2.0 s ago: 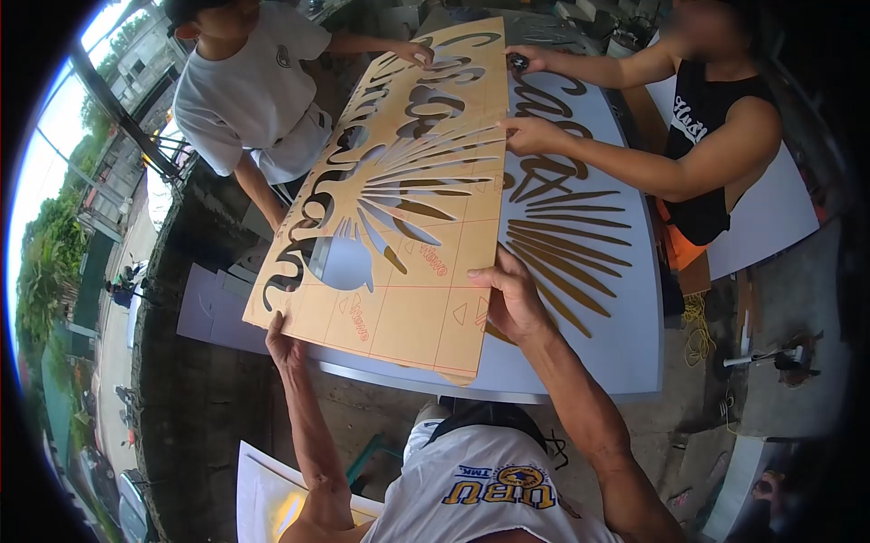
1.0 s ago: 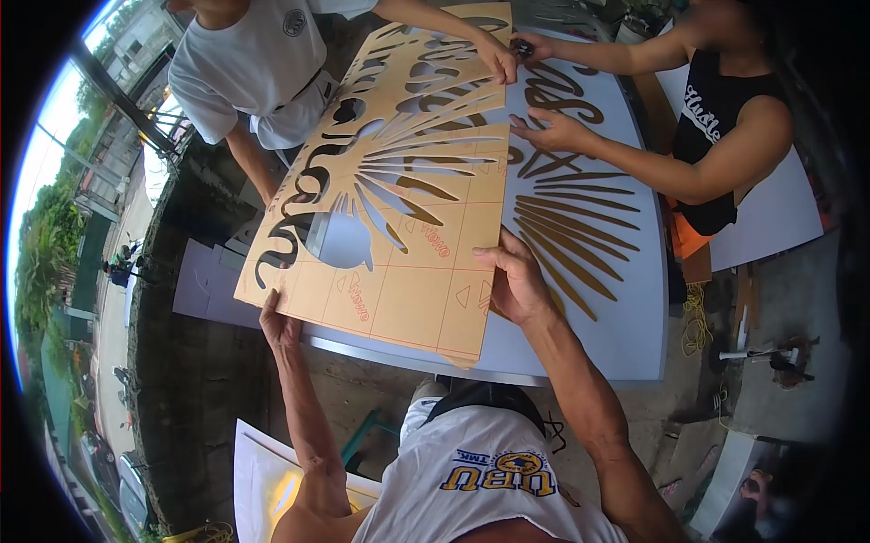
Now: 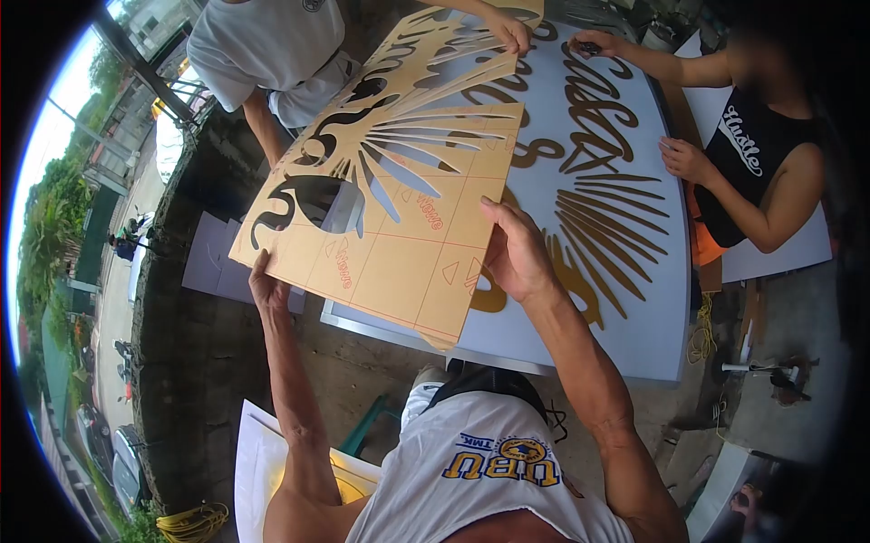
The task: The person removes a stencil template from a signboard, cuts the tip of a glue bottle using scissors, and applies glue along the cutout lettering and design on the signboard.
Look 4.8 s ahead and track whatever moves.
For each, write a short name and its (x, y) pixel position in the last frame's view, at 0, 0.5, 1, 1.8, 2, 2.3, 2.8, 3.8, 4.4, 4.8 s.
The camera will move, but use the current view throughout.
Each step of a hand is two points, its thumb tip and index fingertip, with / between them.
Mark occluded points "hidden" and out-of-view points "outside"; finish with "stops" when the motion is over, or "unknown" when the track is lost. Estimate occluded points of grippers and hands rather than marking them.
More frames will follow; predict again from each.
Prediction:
tan cutout stencil sheet: (397, 163) (400, 170) (395, 179) (406, 167) (403, 166) (395, 167) (397, 173) (369, 182) (307, 189) (308, 193)
left hand: (264, 250)/(275, 230) (277, 266)/(292, 253) (293, 272)/(303, 260) (293, 273)/(302, 260) (293, 275)/(303, 262) (297, 277)/(306, 264) (296, 274)/(305, 260) (273, 268)/(279, 255) (247, 271)/(255, 261) (261, 274)/(269, 266)
right hand: (488, 201)/(468, 201) (460, 239)/(447, 226) (513, 206)/(500, 214) (524, 114)/(522, 121) (517, 113)/(518, 120) (514, 122)/(517, 126) (515, 119)/(519, 120) (470, 51)/(476, 57) (372, 36)/(378, 36) (355, 59)/(363, 58)

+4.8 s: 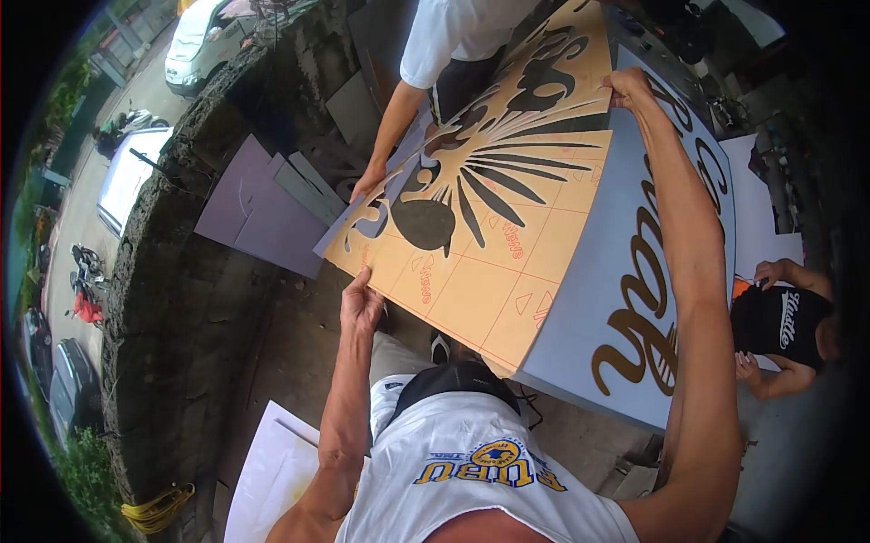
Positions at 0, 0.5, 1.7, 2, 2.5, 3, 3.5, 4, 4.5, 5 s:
tan cutout stencil sheet: (489, 197) (464, 179) (421, 173) (409, 168) (392, 163) (381, 164) (350, 158) (345, 168) (369, 134) (369, 134)
left hand: (363, 267)/(373, 256) (367, 263)/(377, 256) (343, 256)/(352, 254) (341, 258)/(349, 257) (345, 250)/(351, 250) (343, 255)/(350, 256) (325, 250)/(329, 246) (302, 233)/(307, 232) (316, 247)/(315, 249) (365, 187)/(363, 193)
right hand: (599, 78)/(602, 81) (569, 85)/(572, 89) (483, 92)/(483, 97) (459, 84)/(468, 91) (431, 94)/(435, 102) (391, 108)/(395, 112) (352, 101)/(357, 107) (367, 177)/(367, 178) (385, 222)/(383, 226) (455, 146)/(452, 153)

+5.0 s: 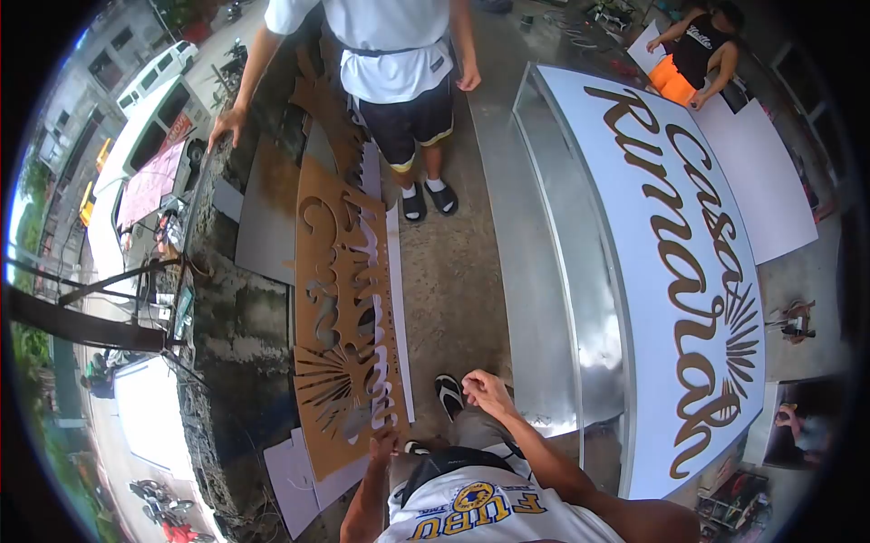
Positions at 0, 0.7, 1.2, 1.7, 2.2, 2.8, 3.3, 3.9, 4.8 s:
white glue bottle with long nozzle: hidden (541, 55) (541, 55) (506, 64) (624, 343) outside outside outside (790, 396)
left hand: (397, 429)/(400, 434) (491, 105)/(487, 98) (501, 50)/(498, 50) (501, 70)/(508, 64) (627, 354)/(634, 340) outside outside outside (790, 403)/(792, 395)
right hand: (464, 380)/(464, 384) (521, 318)/(517, 325) (527, 307)/(520, 321) (525, 313)/(518, 321) (613, 432)/(637, 416) outside outside outside (764, 463)/(760, 462)

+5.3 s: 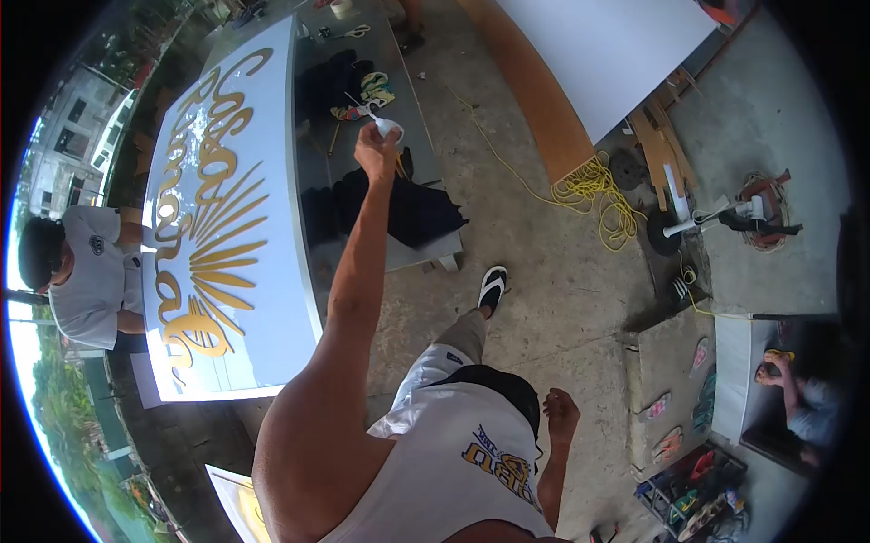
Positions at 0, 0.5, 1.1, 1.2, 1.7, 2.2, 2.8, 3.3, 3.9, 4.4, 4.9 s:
white glue bottle with long nozzle: (387, 130) (366, 137) (367, 137) (367, 137) (367, 137) (367, 138) (366, 139) (358, 98) (417, 71) (452, 41) (487, 28)
cream-handled scissors: (355, 31) (355, 31) (355, 31) (355, 31) (355, 31) (355, 31) (353, 35) (454, 27) (535, 55) (484, 19) (463, 12)
left hand: (397, 128)/(379, 126) (375, 142)/(359, 141) (401, 122)/(386, 105) (429, 94)/(419, 82) (357, 131)/(328, 130) (344, 132)/(314, 133) (369, 127)/(358, 131) (346, 87)/(345, 94) (390, 62)/(391, 62) (424, 29)/(419, 27) (461, 10)/(444, 10)
right hand: (551, 395)/(550, 391) (619, 310)/(616, 312) (626, 202)/(623, 203) (621, 184)/(618, 186) outside (341, 23)/(341, 22) (336, 36)/(337, 38) (451, 15)/(441, 24) (549, 40)/(535, 47) (506, 18)/(484, 19) (493, 13)/(458, 8)

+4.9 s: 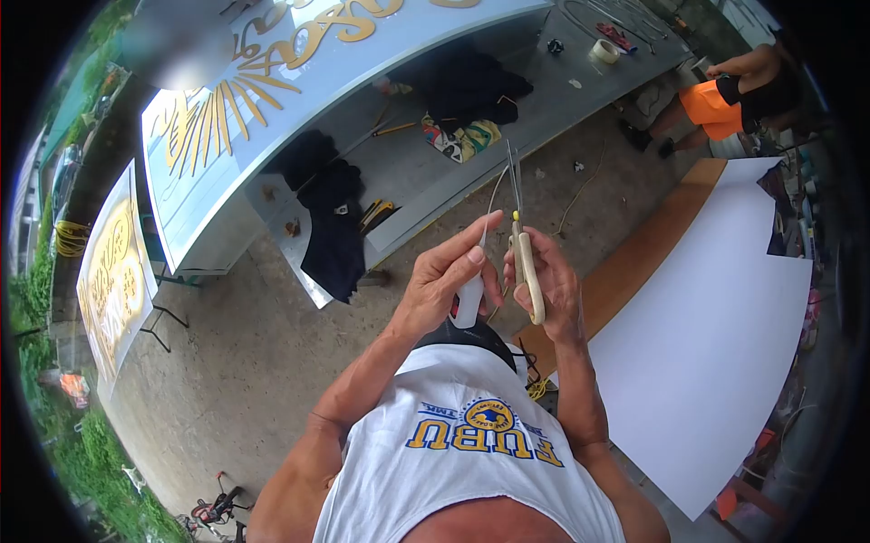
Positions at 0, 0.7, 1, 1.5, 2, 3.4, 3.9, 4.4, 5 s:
white glue bottle with long nozzle: (468, 295) (490, 296) (499, 297) (496, 297) (496, 305) (275, 323) (237, 310) (241, 307) (280, 292)
cream-handled scissors: (519, 238) (540, 237) (540, 231) (538, 231) (538, 237) (416, 168) (429, 171) stops
right hand: (511, 293)/(518, 230) (533, 282)/(538, 229) (531, 271)/(537, 225) (526, 271)/(535, 227) (525, 280)/(535, 237) (412, 178)/(414, 169) (325, 229)/(320, 235) (259, 319)/(265, 295) (279, 308)/(286, 284)

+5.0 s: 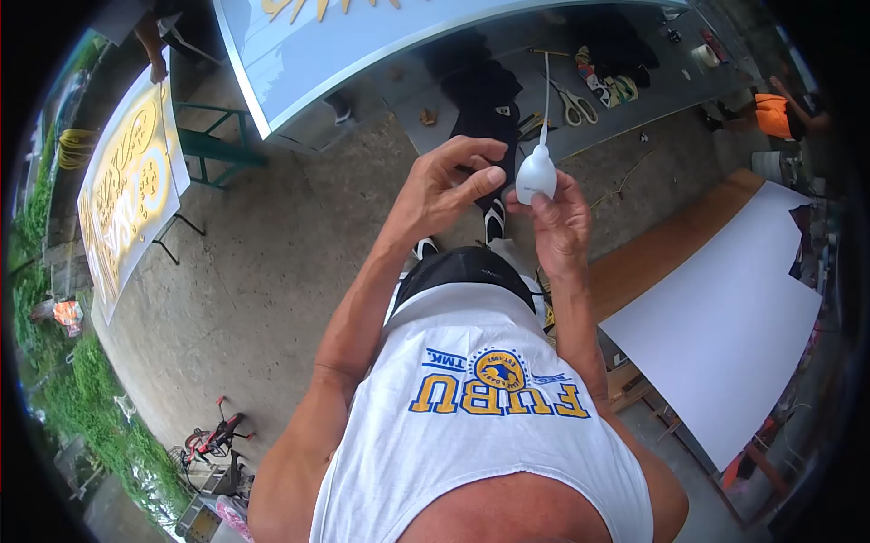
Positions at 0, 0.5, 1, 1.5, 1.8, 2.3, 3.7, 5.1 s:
white glue bottle with long nozzle: (536, 176) (591, 128) (545, 92) (545, 90) (545, 90) (545, 90) (545, 90) (595, 29)
left hand: (506, 181)/(500, 149) (498, 214)/(478, 196) (513, 267)/(499, 264) (519, 260)/(515, 255) (535, 259)/(534, 253) (597, 262)/(600, 259) (597, 264)/(603, 259) (477, 24)/(463, 14)
right hand: (537, 195)/(538, 169) (591, 141)/(590, 121) (543, 102)/(546, 86) (592, 248)/(582, 241) (604, 273)/(602, 272) (620, 352)/(617, 350) (625, 261)/(624, 256) (597, 36)/(593, 24)

